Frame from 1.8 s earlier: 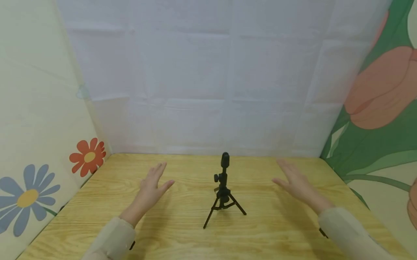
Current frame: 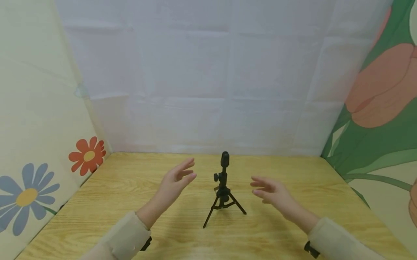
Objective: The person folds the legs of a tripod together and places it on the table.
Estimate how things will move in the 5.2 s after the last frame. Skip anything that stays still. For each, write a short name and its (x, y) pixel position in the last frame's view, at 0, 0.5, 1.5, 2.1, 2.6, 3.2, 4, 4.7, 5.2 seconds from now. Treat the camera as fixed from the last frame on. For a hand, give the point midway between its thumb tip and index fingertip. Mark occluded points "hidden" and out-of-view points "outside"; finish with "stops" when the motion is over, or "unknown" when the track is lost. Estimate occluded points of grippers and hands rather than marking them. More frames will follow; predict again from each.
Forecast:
right hand: (245, 184) (239, 186) (230, 192) (226, 195) (224, 197) (224, 199) stops

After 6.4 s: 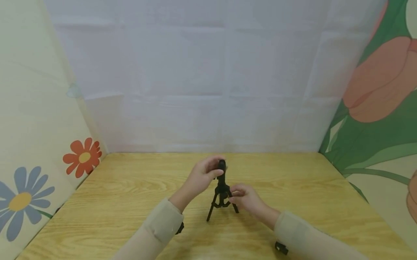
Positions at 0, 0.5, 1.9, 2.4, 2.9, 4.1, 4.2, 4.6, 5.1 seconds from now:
small black tripod: (222, 188) (221, 188) (220, 186) (219, 184) (219, 181) stops
left hand: (218, 165) (216, 164) (217, 162) (214, 158) (213, 153) stops

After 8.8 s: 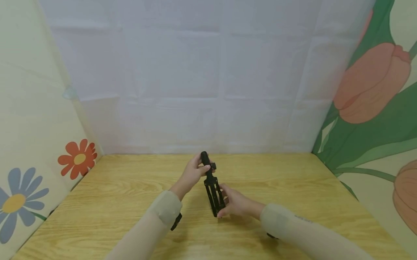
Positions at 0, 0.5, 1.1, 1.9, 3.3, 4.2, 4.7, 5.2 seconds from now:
left hand: (203, 159) (203, 156) (202, 156) (201, 157) (199, 160) (197, 162) (195, 167) (194, 174)
right hand: (208, 200) (209, 200) (209, 199) (209, 202) (206, 202) (208, 198) (217, 196) (221, 194)

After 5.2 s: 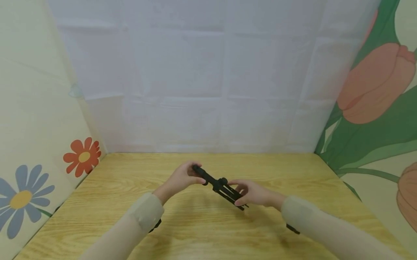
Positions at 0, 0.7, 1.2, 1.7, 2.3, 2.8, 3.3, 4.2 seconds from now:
small black tripod: (220, 186) (224, 187) (225, 187) (224, 189) (224, 190) (224, 193) (222, 195) (221, 197)
left hand: (197, 173) (197, 180) (198, 184) (196, 189) (195, 192) (195, 195) (193, 198) (192, 201)
right hand: (223, 193) (230, 190) (233, 189) (234, 187) (234, 189) (233, 193) (231, 195) (230, 198)

